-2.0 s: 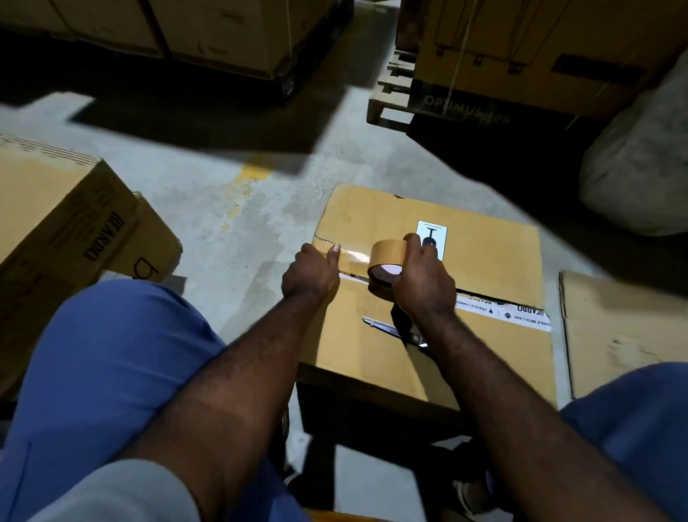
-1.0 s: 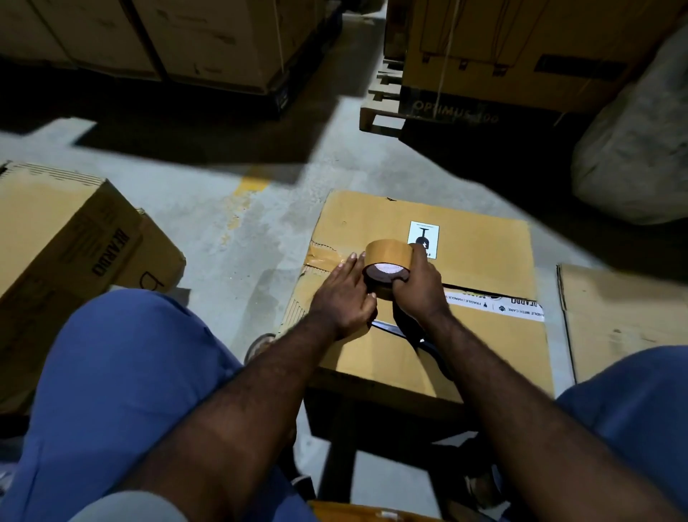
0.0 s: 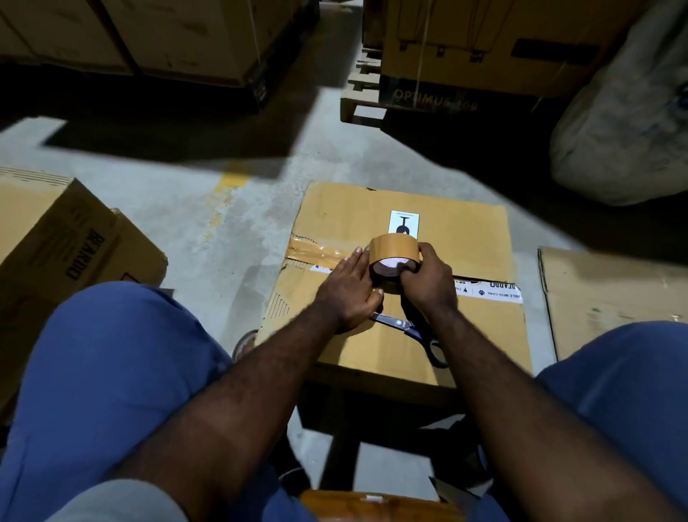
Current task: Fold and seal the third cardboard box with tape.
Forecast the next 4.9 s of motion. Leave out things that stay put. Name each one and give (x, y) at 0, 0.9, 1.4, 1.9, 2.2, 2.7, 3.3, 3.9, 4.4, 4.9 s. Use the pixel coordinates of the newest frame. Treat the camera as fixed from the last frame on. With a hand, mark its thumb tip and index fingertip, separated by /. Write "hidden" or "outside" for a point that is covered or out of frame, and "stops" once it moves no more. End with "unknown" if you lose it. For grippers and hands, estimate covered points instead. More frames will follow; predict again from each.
brown packing tape roll: (393, 254) (422, 259) (438, 265) (443, 263) (458, 268) (476, 269) (508, 274) (522, 277) (522, 277) (531, 278)
left hand: (380, 289)/(377, 255) (410, 293)/(403, 257) (411, 296)/(395, 257) (444, 302)/(428, 261) (444, 302)/(415, 259) (478, 311)/(455, 263) (483, 312)/(452, 263) (503, 318)/(469, 266) (517, 319)/(482, 266) (529, 322)/(501, 268)
right hand: (407, 268)/(412, 251) (436, 284)/(439, 280) (463, 284)/(465, 275) (453, 285)/(454, 283) (476, 288)/(477, 288) (493, 290)/(493, 288) (521, 294)/(520, 284) (538, 300)/(540, 286) (537, 293)/(531, 287) (530, 297)/(526, 293)

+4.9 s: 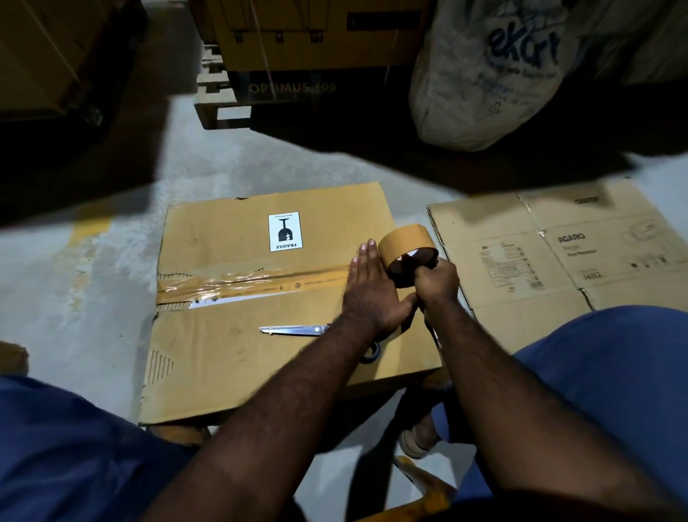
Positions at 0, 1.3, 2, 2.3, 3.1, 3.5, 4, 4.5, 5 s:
brown packing tape roll: (407, 249) (442, 266) (442, 266) (442, 266) (442, 266) (436, 266) (426, 262) stops
blue-handled scissors: (326, 332) (326, 332) (326, 332) (338, 334) (388, 279) (393, 295) (415, 295) (421, 309) (441, 320)
left hand: (418, 291)/(382, 246) (359, 286)/(340, 254) (276, 287)/(242, 274) (308, 322)/(296, 325) (400, 311)/(407, 299) (411, 305)/(420, 315) (432, 309)/(436, 326) (439, 319)/(440, 343) (462, 326)/(462, 361)
right hand: (414, 266)/(410, 263) (408, 261)/(407, 232) (369, 283)/(386, 259) (357, 347)/(353, 327) (400, 319)/(395, 290) (455, 279)/(468, 260) (430, 277)/(430, 264) (447, 271)/(446, 257) (449, 273)/(447, 260)

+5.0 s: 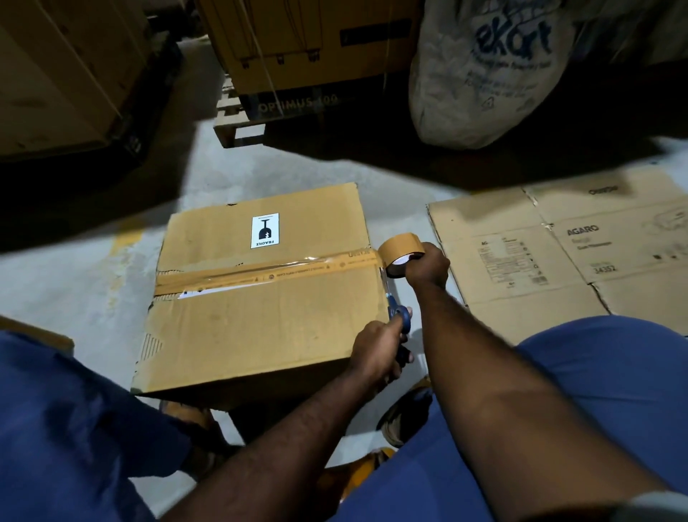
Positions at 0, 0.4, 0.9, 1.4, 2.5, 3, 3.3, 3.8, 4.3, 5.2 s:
brown packing tape roll: (401, 254) (401, 255) (399, 255) (401, 255) (403, 256) (409, 259) (409, 258) (408, 259) (406, 259) (424, 269)
blue-handled scissors: (393, 305) (393, 292) (393, 292) (392, 285) (395, 289) (396, 287) (398, 288) (399, 293) (399, 294) (408, 294)
left hand: (404, 308)/(409, 343) (403, 293)/(408, 320) (399, 305)/(405, 317) (410, 292)/(409, 313) (406, 295)/(405, 315) (414, 296)/(411, 316) (415, 295)/(410, 320) (412, 298)/(411, 324) (415, 299)/(406, 311) (413, 314)/(403, 319)
right hand: (417, 264)/(418, 252) (416, 264)/(417, 256) (412, 266)/(415, 259) (415, 266)/(413, 262) (420, 267)/(421, 255) (420, 270)/(428, 256) (425, 269)/(427, 255) (422, 269)/(425, 257) (418, 272)/(426, 259) (414, 280)/(436, 271)

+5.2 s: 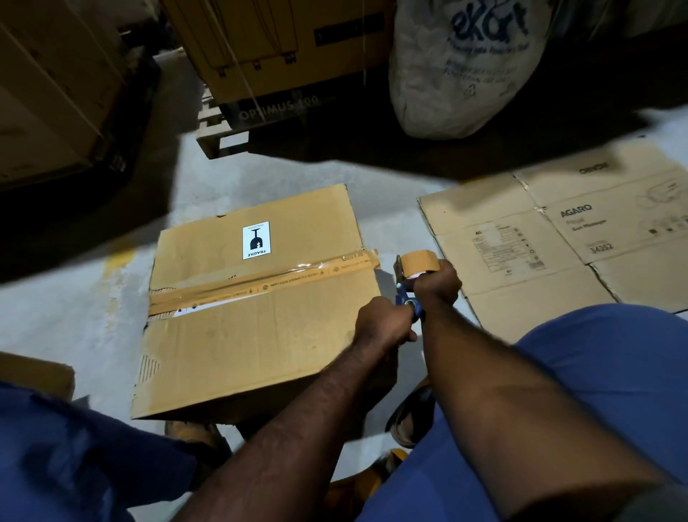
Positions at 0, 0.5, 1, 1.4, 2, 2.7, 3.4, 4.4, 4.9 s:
brown packing tape roll: (418, 266) (434, 261) (350, 221) (280, 280) (267, 294) (274, 292) (266, 278) (233, 317) (201, 298)
blue-handled scissors: (403, 294) (364, 278) (212, 312) (224, 318) (227, 326) stops
left hand: (410, 314)/(400, 320) (367, 294)/(367, 313) (219, 330)/(213, 342) (226, 339)/(214, 341) (274, 304)/(273, 291) (264, 289)/(259, 275) (243, 267)/(255, 281) (219, 296)/(218, 287) (178, 281)/(180, 278)
right hand: (409, 278)/(430, 267) (445, 267)/(442, 263) (352, 240)/(360, 225) (305, 284)/(306, 272) (338, 263)/(342, 254) (347, 236)/(369, 232) (292, 279)/(286, 266) (225, 298)/(214, 299) (207, 268)/(210, 267)

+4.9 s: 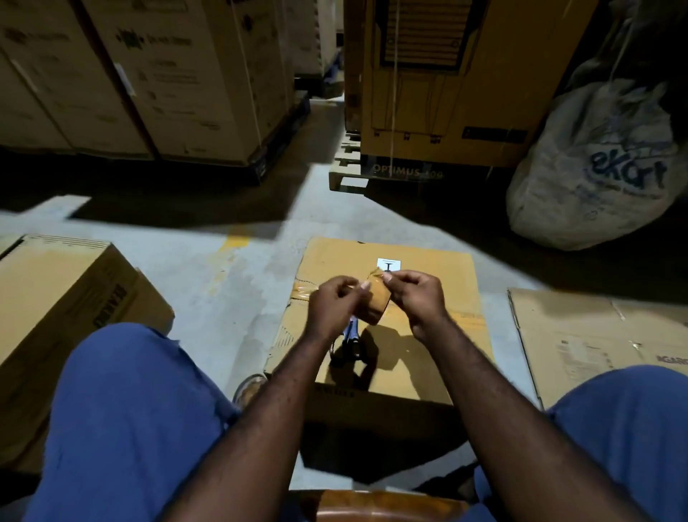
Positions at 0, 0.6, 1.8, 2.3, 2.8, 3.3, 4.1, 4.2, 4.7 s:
brown packing tape roll: (370, 301) (341, 286) (290, 263) (296, 271) (302, 279) (290, 281) (278, 311) (275, 308) (282, 321)
left hand: (366, 282)/(358, 280) (352, 285)/(353, 282) (286, 247)/(280, 248) (293, 255)/(294, 259) (292, 262)/(293, 271) (282, 260)/(285, 256) (272, 276)/(273, 301) (270, 279)/(276, 299) (276, 293)/(274, 311)
right hand: (383, 281)/(383, 281) (352, 270)/(353, 271) (309, 227)/(313, 228) (310, 234)/(316, 233) (327, 244)/(337, 241) (302, 249)/(305, 238) (300, 258)/(306, 241) (298, 264)/(305, 247) (296, 272)/(306, 252)

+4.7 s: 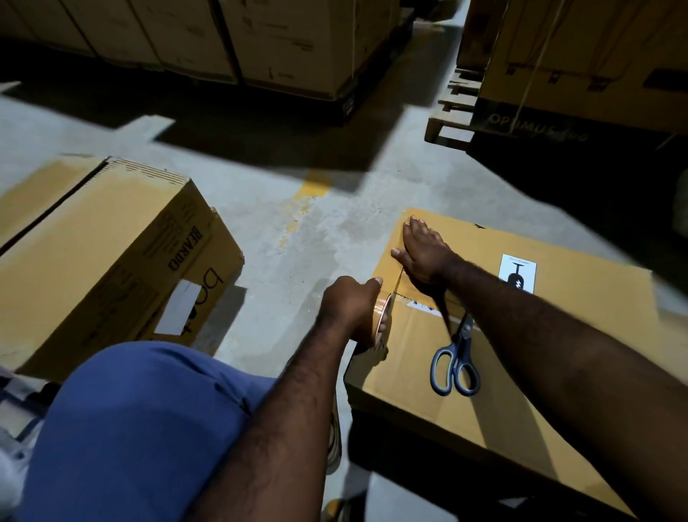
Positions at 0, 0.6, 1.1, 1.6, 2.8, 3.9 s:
brown packing tape roll: (376, 316) (373, 328) (363, 349) (361, 365) (337, 419) hidden
left hand: (375, 279)/(367, 300) (370, 302)/(355, 330) (357, 301)/(348, 336) (358, 321)/(351, 351) (353, 374)/(325, 375) (367, 312)/(360, 316)
right hand: (394, 250)/(408, 224) (382, 275)/(397, 247) (378, 279)/(396, 247) (366, 306)/(391, 267) (364, 316)/(386, 271) (366, 284)/(353, 285)

